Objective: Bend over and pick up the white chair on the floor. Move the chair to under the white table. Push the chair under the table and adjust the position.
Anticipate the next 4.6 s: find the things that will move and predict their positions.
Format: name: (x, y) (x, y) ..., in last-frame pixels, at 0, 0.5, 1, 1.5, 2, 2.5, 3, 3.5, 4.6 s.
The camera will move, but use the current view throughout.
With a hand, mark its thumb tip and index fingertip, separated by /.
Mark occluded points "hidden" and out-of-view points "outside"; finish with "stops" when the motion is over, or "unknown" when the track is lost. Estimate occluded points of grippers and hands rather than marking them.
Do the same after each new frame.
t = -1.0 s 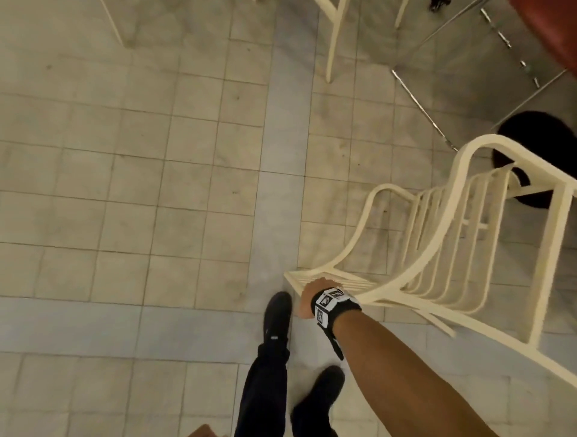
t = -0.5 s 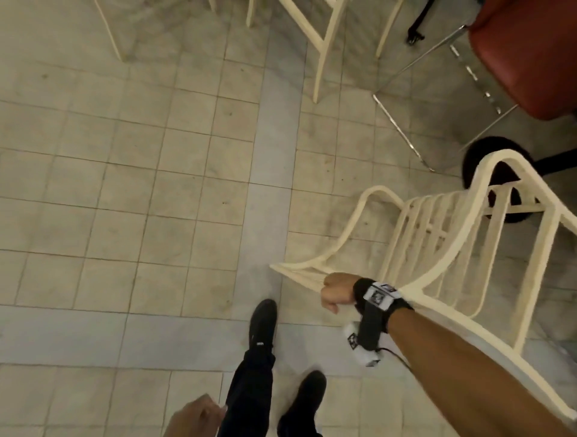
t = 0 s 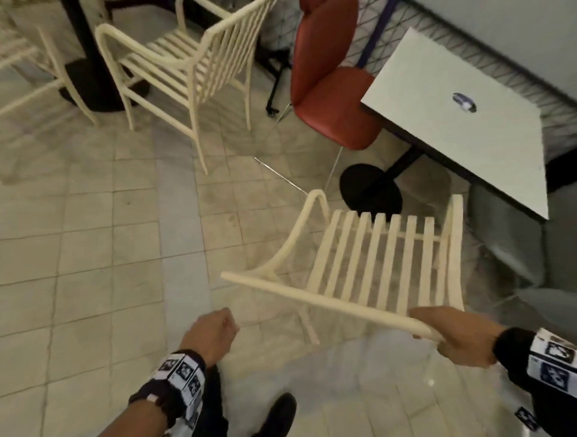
white slatted armchair: (370, 275) (453, 328) (439, 328) (438, 330) (435, 311) (439, 243) (442, 194) (443, 196) (442, 189)
left hand: (238, 327)/(232, 332) (371, 332)/(370, 322) (356, 319)/(355, 314) (364, 322)/(345, 300) (332, 279)/(331, 285) (350, 221)/(350, 228) (378, 184)/(372, 186) (413, 204)/(390, 193) (402, 198)/(402, 194)
right hand: (441, 346)/(412, 337) outside/(537, 424) outside/(488, 424) outside/(515, 430) (515, 424)/(506, 410) (510, 327)/(506, 321) (510, 266)/(507, 268) (489, 272)/(497, 267) (501, 260)/(484, 242)

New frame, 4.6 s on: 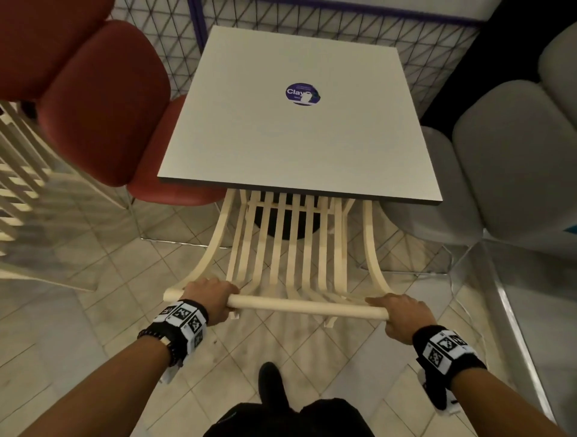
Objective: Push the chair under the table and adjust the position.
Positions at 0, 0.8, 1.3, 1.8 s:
left hand: (234, 306)/(240, 291) (210, 315)/(215, 305) (213, 306)/(218, 296) (213, 306)/(217, 296)
right hand: (388, 322)/(365, 297) (375, 329)/(364, 322) (373, 318)/(362, 308) (378, 317)/(367, 309)

